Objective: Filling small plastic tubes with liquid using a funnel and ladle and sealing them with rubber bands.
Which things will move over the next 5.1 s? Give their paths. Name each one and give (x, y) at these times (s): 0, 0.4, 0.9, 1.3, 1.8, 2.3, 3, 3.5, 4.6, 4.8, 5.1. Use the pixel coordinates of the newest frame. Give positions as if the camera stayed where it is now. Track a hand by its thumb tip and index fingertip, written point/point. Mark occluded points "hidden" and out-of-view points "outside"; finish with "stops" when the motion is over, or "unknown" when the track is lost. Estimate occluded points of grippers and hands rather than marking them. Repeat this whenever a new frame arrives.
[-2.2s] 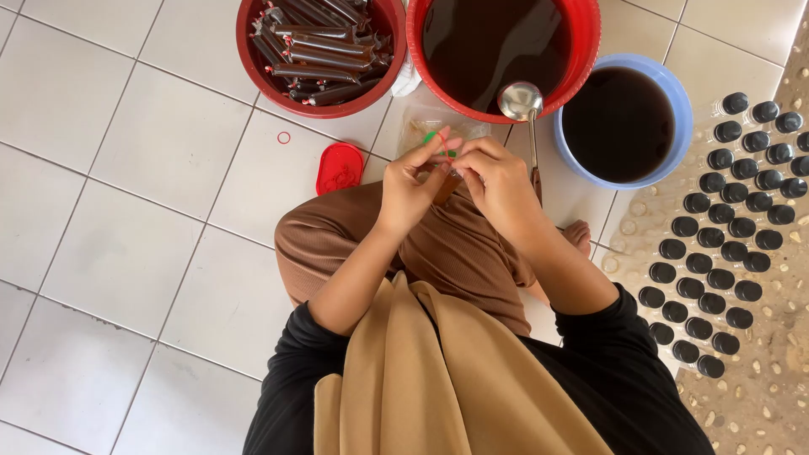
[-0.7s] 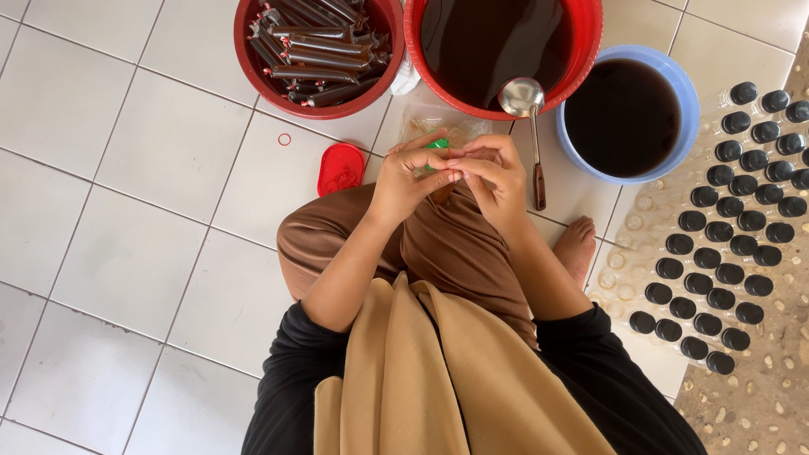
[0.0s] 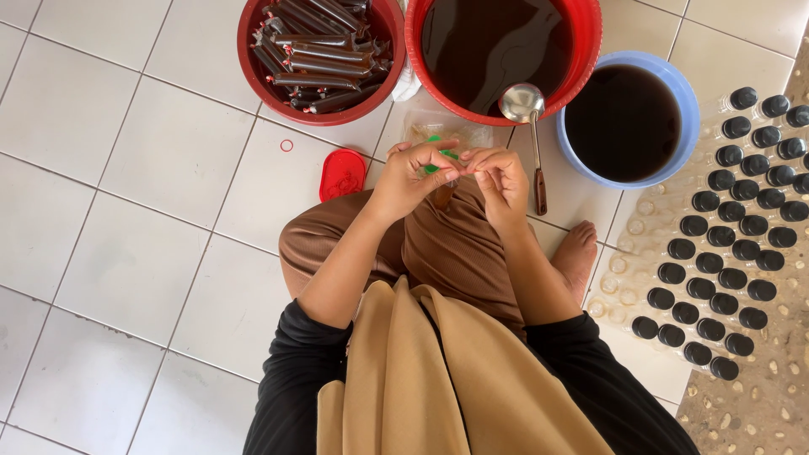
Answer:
red rubber band: (460, 169) (463, 173) (460, 177) (464, 168) (452, 167) (453, 163) (446, 168) (437, 168) (447, 164) stops
left hand: (459, 175)/(455, 174) (461, 169)/(455, 174) (459, 165)/(453, 169) (468, 174)/(460, 170) (448, 172)/(445, 166) (448, 166)/(449, 162) (442, 166)/(452, 169) (433, 169)/(423, 165) (446, 162)/(450, 148) (458, 164)/(461, 152) (462, 173)/(462, 156)
right hand: (480, 169)/(477, 170) (485, 178)/(483, 180) (488, 185)/(488, 180) (469, 160)/(466, 144) (459, 158)/(480, 118) (450, 167)/(477, 121) (450, 171)/(482, 116) (444, 175)/(458, 113) (446, 183)/(454, 156) (446, 180)/(462, 162) (451, 178)/(456, 167)

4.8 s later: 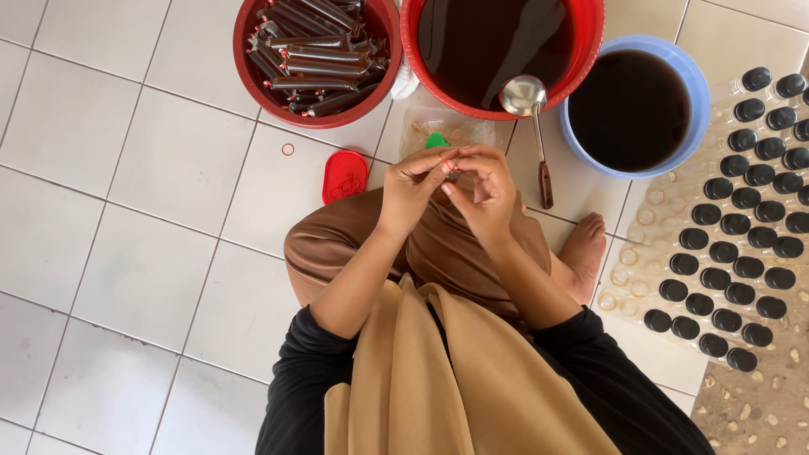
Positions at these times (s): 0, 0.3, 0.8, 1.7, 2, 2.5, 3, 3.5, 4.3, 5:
plastic tube filled with brown liquid: (445, 191) (448, 191) (447, 200) (443, 195) (448, 194) (447, 198) (445, 196) (445, 191) (444, 196) (453, 213)
red rubber band: (450, 166) (449, 168) (450, 172) (450, 177) (462, 172) (449, 178) (448, 174) (445, 167) (449, 182) (454, 195)
left hand: (455, 166)/(457, 153) (460, 175)/(458, 157) (458, 185)/(459, 178) (447, 170)/(452, 167) (461, 175)/(461, 172) (452, 183)/(445, 178) (444, 173)/(451, 167) (437, 166)/(436, 160) (444, 174)/(439, 178) (455, 199)/(454, 194)
right hand: (444, 183)/(458, 164) (449, 180)/(453, 169) (448, 182)/(437, 179) (458, 202)/(458, 179) (470, 159)/(463, 140) (451, 167)/(455, 132) (444, 173)/(461, 132) (449, 166)/(459, 135) (442, 181)/(450, 147) (453, 204)/(460, 181)

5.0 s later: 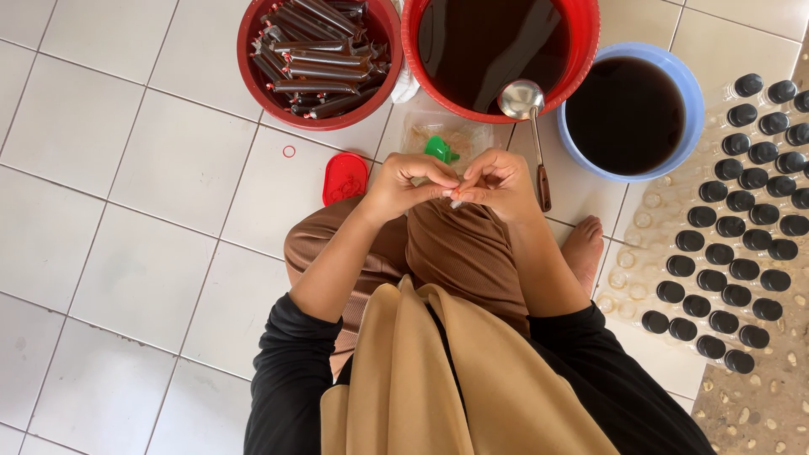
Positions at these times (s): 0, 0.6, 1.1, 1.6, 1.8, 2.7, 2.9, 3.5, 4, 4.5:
plastic tube filled with brown liquid: (454, 209) (453, 208) (443, 212) (442, 211) (441, 213) (444, 212) (445, 210) (441, 210) (435, 208) (429, 201)
red rubber band: (455, 191) (454, 189) (444, 184) (444, 184) (444, 186) (437, 187) (440, 182) (441, 172) (429, 162) (424, 164)
left hand: (456, 194)/(455, 189) (457, 188)/(457, 179) (437, 186)/(433, 185) (444, 172)/(430, 179) (440, 178)/(437, 182) (423, 175)/(421, 163) (421, 180)/(417, 145) (431, 168)/(412, 133) (423, 148)/(405, 118) (421, 152)/(378, 121)
right hand: (454, 199)/(461, 177) (451, 191)/(463, 169) (444, 181)/(459, 165) (444, 184)/(457, 159) (440, 191)/(450, 169) (440, 192)/(457, 184) (446, 185)/(461, 182) (438, 184)/(450, 173) (426, 175)/(434, 156) (424, 171)/(430, 162)

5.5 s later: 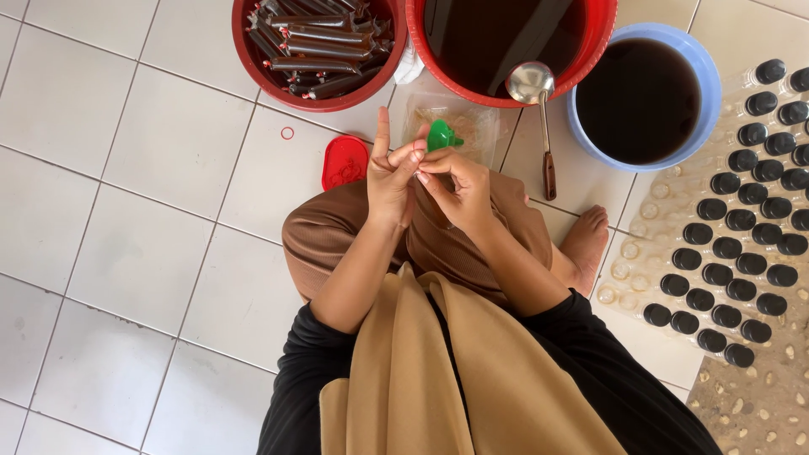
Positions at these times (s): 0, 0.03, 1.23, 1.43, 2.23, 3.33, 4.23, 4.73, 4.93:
plastic tube filled with brown liquid: (425, 196) (425, 196) (418, 187) (400, 167) outside hidden hidden hidden hidden
red rubber band: (418, 162) (419, 162) (395, 159) (353, 138) hidden hidden hidden hidden hidden
green plastic funnel: (441, 136) (441, 136) (441, 136) (441, 136) (441, 136) (441, 136) (441, 136) (441, 136) (440, 118)
empty clear plastic tube: hidden hidden hidden hidden hidden hidden (474, 116) (449, 119) (436, 108)
left hand: (421, 150)/(382, 112) (421, 151)/(382, 112) (397, 150)/(353, 103) (342, 134)/(313, 115) (331, 162)/(332, 151) (435, 119)/(440, 109) (462, 120)/(463, 115) (436, 96)/(447, 94) (423, 99)/(431, 82)
right hand: (419, 172)/(420, 167) (418, 172)/(419, 168) (414, 216)/(421, 178) (420, 191)/(416, 171) (379, 56)/(378, 35) (462, 146)/(461, 147) (461, 108)/(470, 101) (458, 126)/(457, 103) (458, 141)/(446, 128)

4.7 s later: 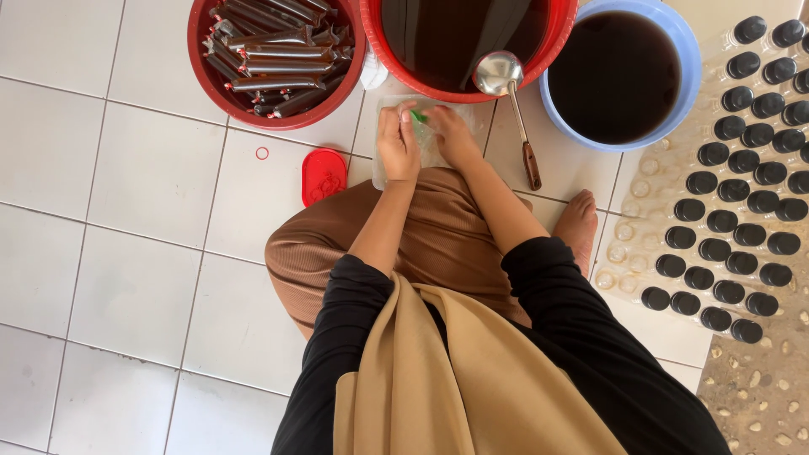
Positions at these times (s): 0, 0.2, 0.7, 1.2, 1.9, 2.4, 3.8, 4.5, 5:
green plastic funnel: (417, 119) (414, 129) (461, 131) (485, 101) (485, 114) (492, 113) (474, 119) (463, 114) (454, 84)
empty clear plastic tube: (421, 134) (404, 125) (404, 122) (445, 122) (451, 136) (463, 141) (452, 145) (450, 151) (448, 137)
left hand: (403, 112)/(415, 108) (390, 117)/(396, 99) (414, 114)/(395, 119) (449, 129)/(443, 130) (458, 139)/(443, 139) (465, 147)/(453, 145) (465, 140)/(448, 129) (453, 133)/(442, 138) (452, 106)/(442, 111)
right hand: (436, 134)/(431, 111) (439, 148)/(426, 135) (467, 161)/(467, 132) (488, 124)/(487, 121) (488, 131)/(490, 133) (497, 128)/(501, 129) (475, 140)/(480, 139) (462, 142)/(467, 138) (454, 115)/(460, 109)

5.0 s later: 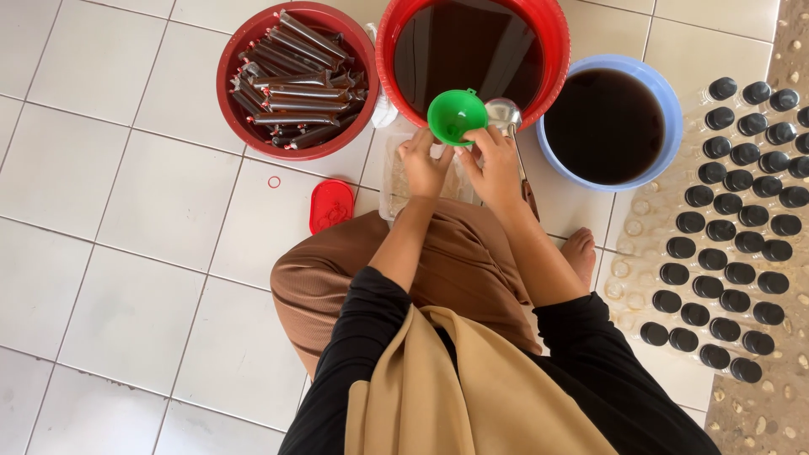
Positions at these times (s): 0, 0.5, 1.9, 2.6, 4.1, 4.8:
green plastic funnel: (458, 118) (432, 126) (434, 122) (434, 119) (430, 120) (421, 127)
metal ladle with wooden handle: (516, 144) (517, 146) (495, 130) (470, 107) (517, 108) (445, 105)
left hand: (454, 140)/(445, 144) (431, 138)/(428, 143) (435, 144)/(427, 146) (438, 139)/(428, 144) (433, 141)/(424, 143) (427, 145)/(419, 148)
right hand: (456, 146)/(462, 141) (503, 171)/(512, 169) (485, 130)/(488, 125) (463, 113)/(468, 105) (512, 112)/(511, 106) (437, 128)/(444, 132)

